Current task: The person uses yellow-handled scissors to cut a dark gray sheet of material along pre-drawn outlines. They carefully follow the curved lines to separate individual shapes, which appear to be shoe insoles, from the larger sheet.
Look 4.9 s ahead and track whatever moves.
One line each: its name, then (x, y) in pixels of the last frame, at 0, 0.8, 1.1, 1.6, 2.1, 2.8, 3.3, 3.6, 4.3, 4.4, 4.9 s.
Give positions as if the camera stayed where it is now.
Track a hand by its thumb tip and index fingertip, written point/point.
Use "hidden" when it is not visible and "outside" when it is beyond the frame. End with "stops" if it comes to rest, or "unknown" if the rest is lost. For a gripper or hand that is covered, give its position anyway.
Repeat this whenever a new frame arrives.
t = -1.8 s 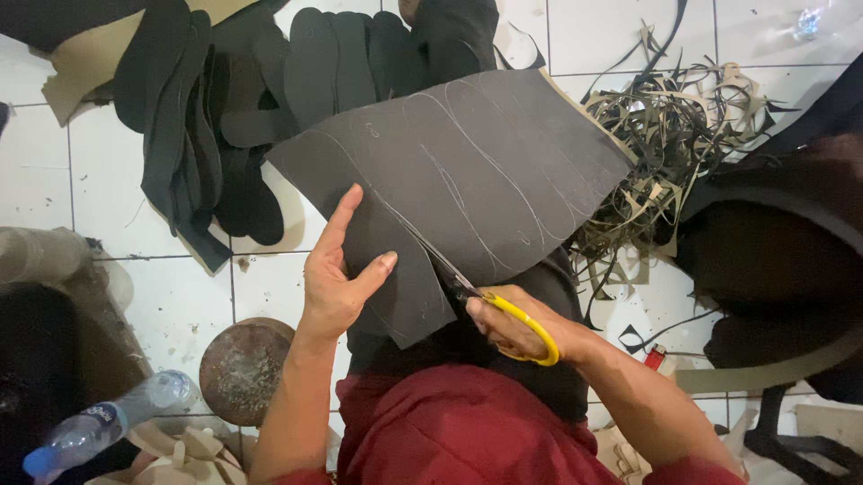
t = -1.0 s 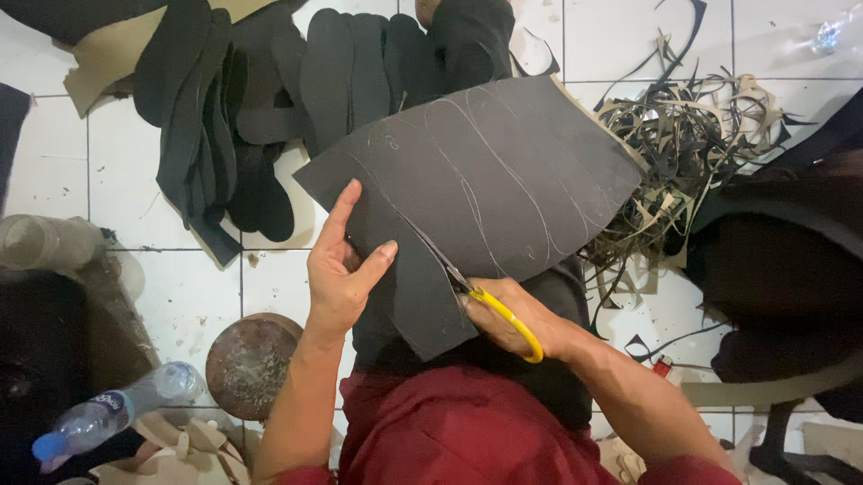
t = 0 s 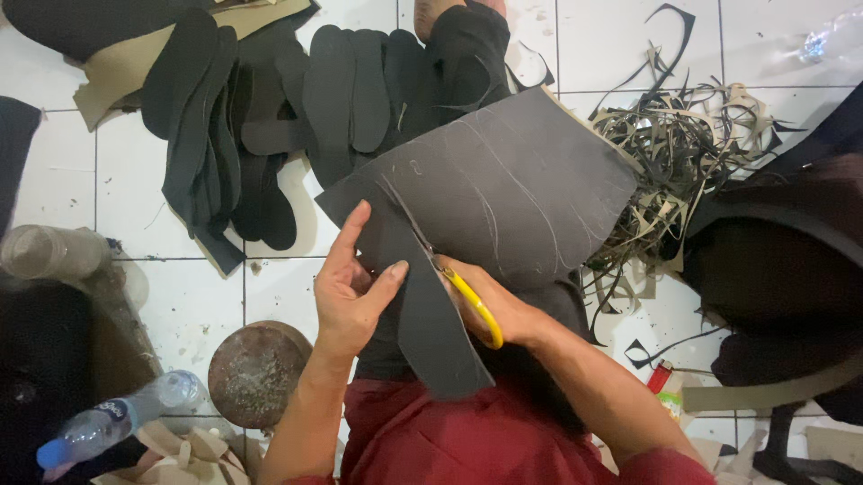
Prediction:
yellow-handled scissors: (448, 273) (470, 273) (486, 278) (479, 305) stops
dark gray sheet with drawn outlines: (492, 202) (540, 192) stops
dark gray insole piece: hidden (353, 205) (371, 180) (364, 176) (363, 167) (364, 156) (367, 154) (377, 163) (384, 173) (386, 177) (389, 198)
left hand: (401, 267)/(364, 209) (387, 267)/(358, 221) (419, 256)/(396, 214) (434, 251)/(395, 205) (417, 249)/(395, 209) (420, 259)/(392, 207) (410, 241)/(389, 195) (415, 247)/(391, 192) (420, 255)/(397, 199) (420, 256)/(395, 198) (404, 239)/(378, 177)
right hand: (433, 283)/(428, 292) (438, 306)/(452, 294) (472, 290)/(463, 295) (472, 314)/(457, 317) (470, 307)/(475, 328) (476, 302)/(471, 314) (468, 313)/(474, 317) (469, 310)/(468, 308) (475, 297)/(476, 310) (475, 299)/(480, 312) (468, 310)/(477, 315)

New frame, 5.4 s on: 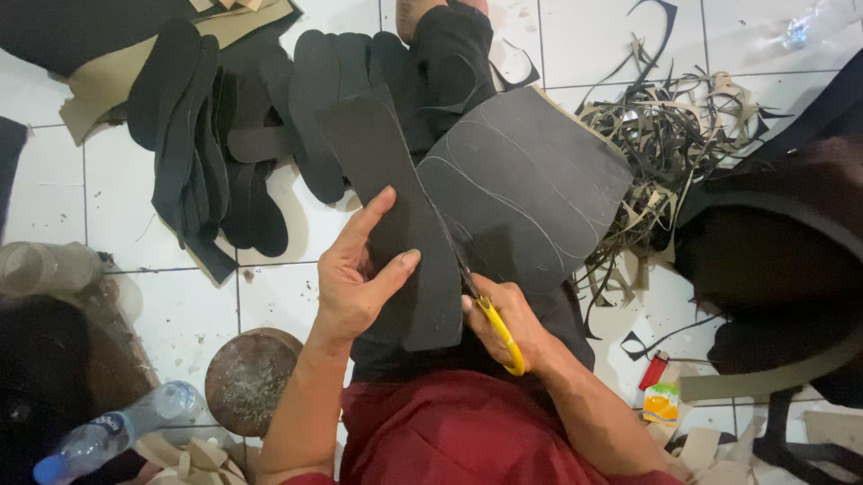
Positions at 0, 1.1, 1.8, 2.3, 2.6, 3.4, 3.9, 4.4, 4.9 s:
yellow-handled scissors: (479, 296) (489, 309) (482, 291) (488, 282) (490, 284) (504, 287) (506, 278) (477, 282) (489, 277)
dark gray insole piece: (402, 220) (426, 255) (443, 276) (445, 303) (431, 313) (390, 319) (374, 281) (338, 256) (342, 255)
left hand: (411, 257)/(385, 196) (409, 244)/(387, 193) (419, 264)/(406, 214) (430, 281)/(422, 230) (424, 286)/(420, 236) (395, 288)/(409, 242) (350, 223)/(366, 172) (410, 234)/(425, 226) (428, 237)/(441, 235)
right hand: (468, 299)/(472, 313) (459, 315)/(464, 319) (465, 317)/(467, 307) (480, 285)/(471, 279) (478, 285)/(479, 290) (491, 295)/(506, 300) (495, 283)/(505, 295) (464, 292)/(463, 298) (477, 281)/(476, 289)

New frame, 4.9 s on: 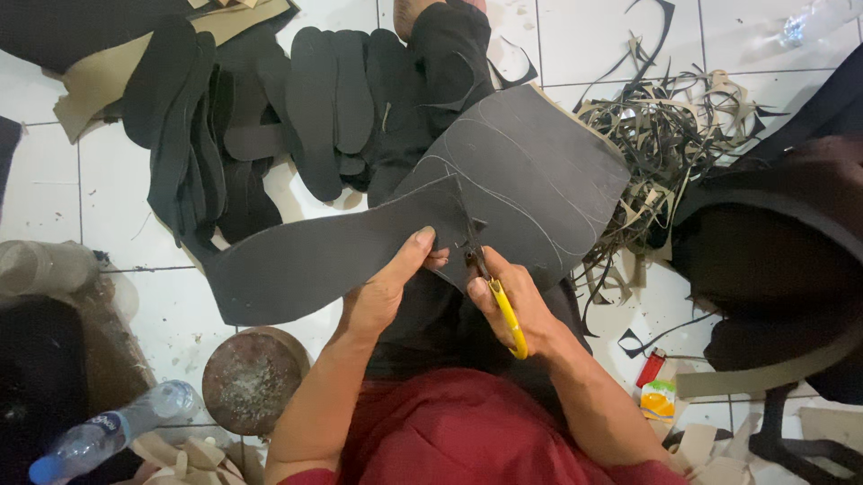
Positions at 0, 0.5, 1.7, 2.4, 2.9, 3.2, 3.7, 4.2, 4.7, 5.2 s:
yellow-handled scissors: (487, 275) (488, 281) (487, 274) (498, 283) (486, 295) (484, 290) (484, 291) (484, 288) (489, 295) (493, 307)
dark gray insole piece: (340, 253) (321, 230) (359, 181) (357, 165) (345, 150) (366, 156) (369, 161) (382, 173) (396, 181) (393, 203)
left hand: (426, 235)/(439, 233) (425, 232)/(425, 228) (421, 230)/(393, 201) (401, 232)/(376, 188) (386, 220)/(344, 163) (406, 237)/(373, 177) (400, 233)/(380, 188) (416, 236)/(385, 173) (431, 240)/(399, 183) (409, 228)/(379, 175)
right hand: (475, 278)/(474, 287) (478, 280)/(479, 296) (475, 276)/(473, 285) (487, 284)/(498, 295) (473, 305)/(487, 312) (470, 302)/(478, 306) (474, 296)/(483, 310) (474, 296)/(474, 309) (472, 296)/(471, 310) (474, 315)/(475, 314)

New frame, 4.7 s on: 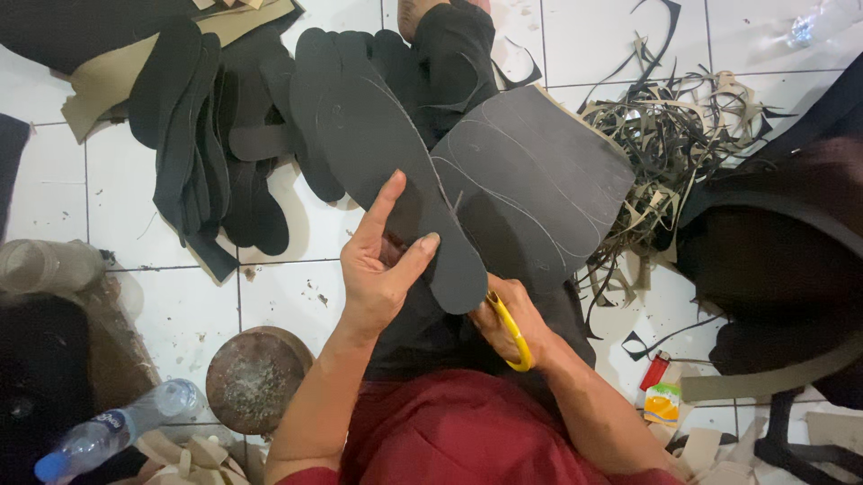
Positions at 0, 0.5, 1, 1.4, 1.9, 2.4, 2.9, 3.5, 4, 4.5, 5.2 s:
yellow-handled scissors: (491, 296) (495, 308) (510, 323) (492, 281) (497, 279) (496, 277) (501, 282) (506, 273) (504, 269) (515, 277) (521, 282)
dark gray insole piece: (398, 182) (395, 204) (419, 221) (436, 238) (436, 239) (448, 274) (433, 279) (434, 288) (432, 301) (407, 308) (384, 293)
left hand: (433, 241)/(401, 184) (411, 229)/(381, 176) (428, 243)/(400, 186) (441, 258)/(420, 200) (444, 267)/(427, 210) (440, 251)/(421, 195) (426, 258)/(411, 201) (438, 275)/(439, 220) (440, 272)/(440, 221) (421, 276)/(431, 225) (362, 280)/(383, 200)
right hand: (474, 297)/(473, 311) (475, 316)/(477, 316) (472, 323)/(469, 303) (472, 318)/(481, 290) (489, 278)/(486, 294) (486, 282)/(482, 280) (487, 280)/(490, 295) (492, 277)/(496, 283) (491, 277)/(489, 277) (501, 282)/(508, 288) (504, 288)/(524, 298)

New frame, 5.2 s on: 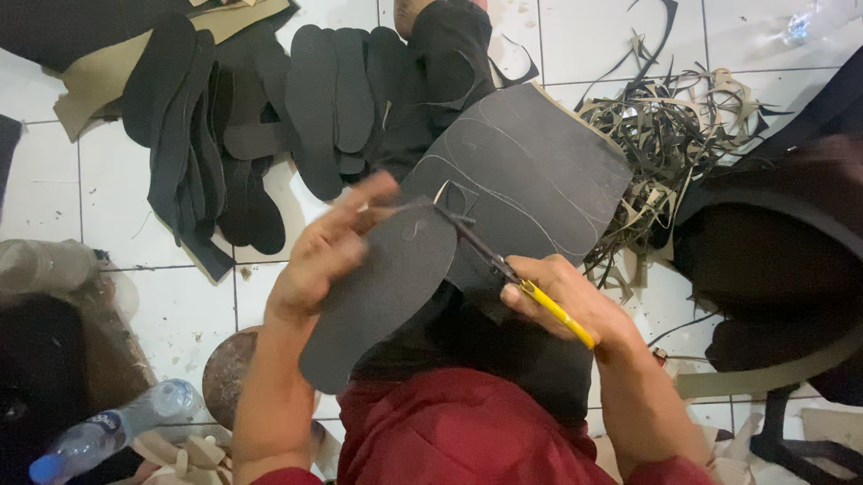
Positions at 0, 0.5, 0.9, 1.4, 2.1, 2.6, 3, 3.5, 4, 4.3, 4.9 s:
yellow-handled scissors: (519, 282) (480, 283) (488, 275) (499, 282) (510, 285) (514, 285) (535, 260) (557, 248) (566, 246) (590, 258) (730, 216)
dark gray sheet with drawn outlines: (520, 186) (520, 186) (520, 186) (520, 186) (520, 186) (520, 186) (520, 186) (520, 186) (520, 186) (520, 186) (575, 205)
dark gray insole piece: (382, 294) (317, 239) (338, 239) (316, 230) (302, 221) (310, 220) (312, 220) (245, 167) (417, 126) stops
thin gray and beige offcuts: (454, 201) (454, 201) (454, 201) (454, 201) (454, 201) (454, 201) (454, 201) (454, 201) (454, 201) (454, 201) (498, 212)
left hand: (359, 281)/(381, 199) (407, 226)/(406, 218) (431, 230)/(428, 224) (424, 249)/(424, 247) (413, 259)/(414, 251) (421, 268)/(424, 254) (419, 272)/(420, 261) (344, 219)/(339, 214) (357, 243)/(342, 230) (394, 271)/(344, 235) (502, 283)/(492, 236)
right hand: (503, 287)/(522, 297) (465, 290)/(471, 298) (476, 275)/(476, 283) (488, 283)/(495, 291) (494, 296)/(512, 297) (499, 291)/(518, 297) (523, 265)/(530, 278) (543, 254)/(532, 277) (550, 259)/(540, 280) (560, 273)/(559, 293) (660, 206)/(684, 222)

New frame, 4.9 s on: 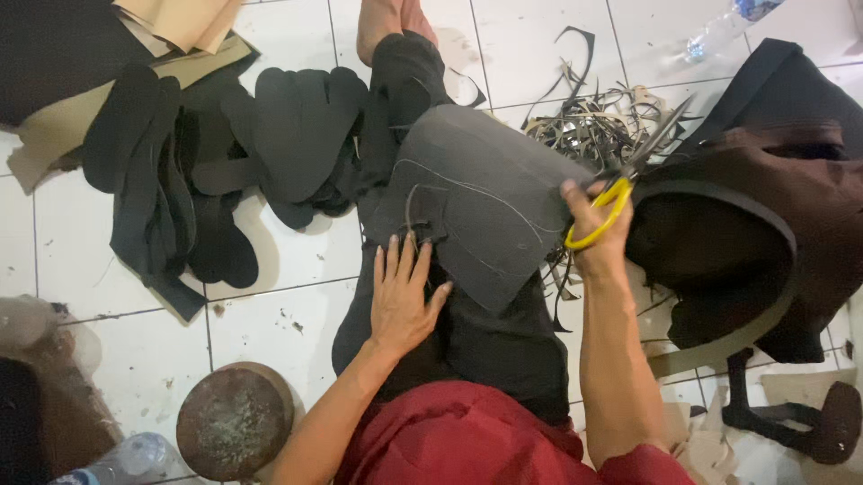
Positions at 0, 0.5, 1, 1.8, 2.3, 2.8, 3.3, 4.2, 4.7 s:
yellow-handled scissors: (622, 181) (826, 253) (800, 234) (520, 295) (502, 365) (491, 358) (477, 351) (476, 363) (463, 353)
dark gray sheet with drawn outlines: (492, 199) (645, 175) (615, 173) (431, 197) (418, 196) (413, 196) (414, 202) (411, 208) (412, 211)
thin gray and beige offcuts: (419, 218) (459, 134) (455, 127) hidden hidden hidden hidden hidden hidden
left hand: (449, 285)/(429, 244) (445, 189)/(444, 143) (466, 252)/(480, 260) (373, 258)/(360, 234) (385, 261)/(359, 215) (398, 268)/(353, 219) (411, 288)/(372, 238) (393, 284)/(364, 239) (403, 296)/(372, 250)
right hand: (566, 184)/(589, 194) (799, 193)/(804, 231) (751, 180)/(755, 209) (505, 309)/(517, 306) (503, 382)/(501, 398) (486, 373)/(481, 385) (468, 364)/(467, 373) (467, 374)/(487, 391) (452, 361)/(475, 379)

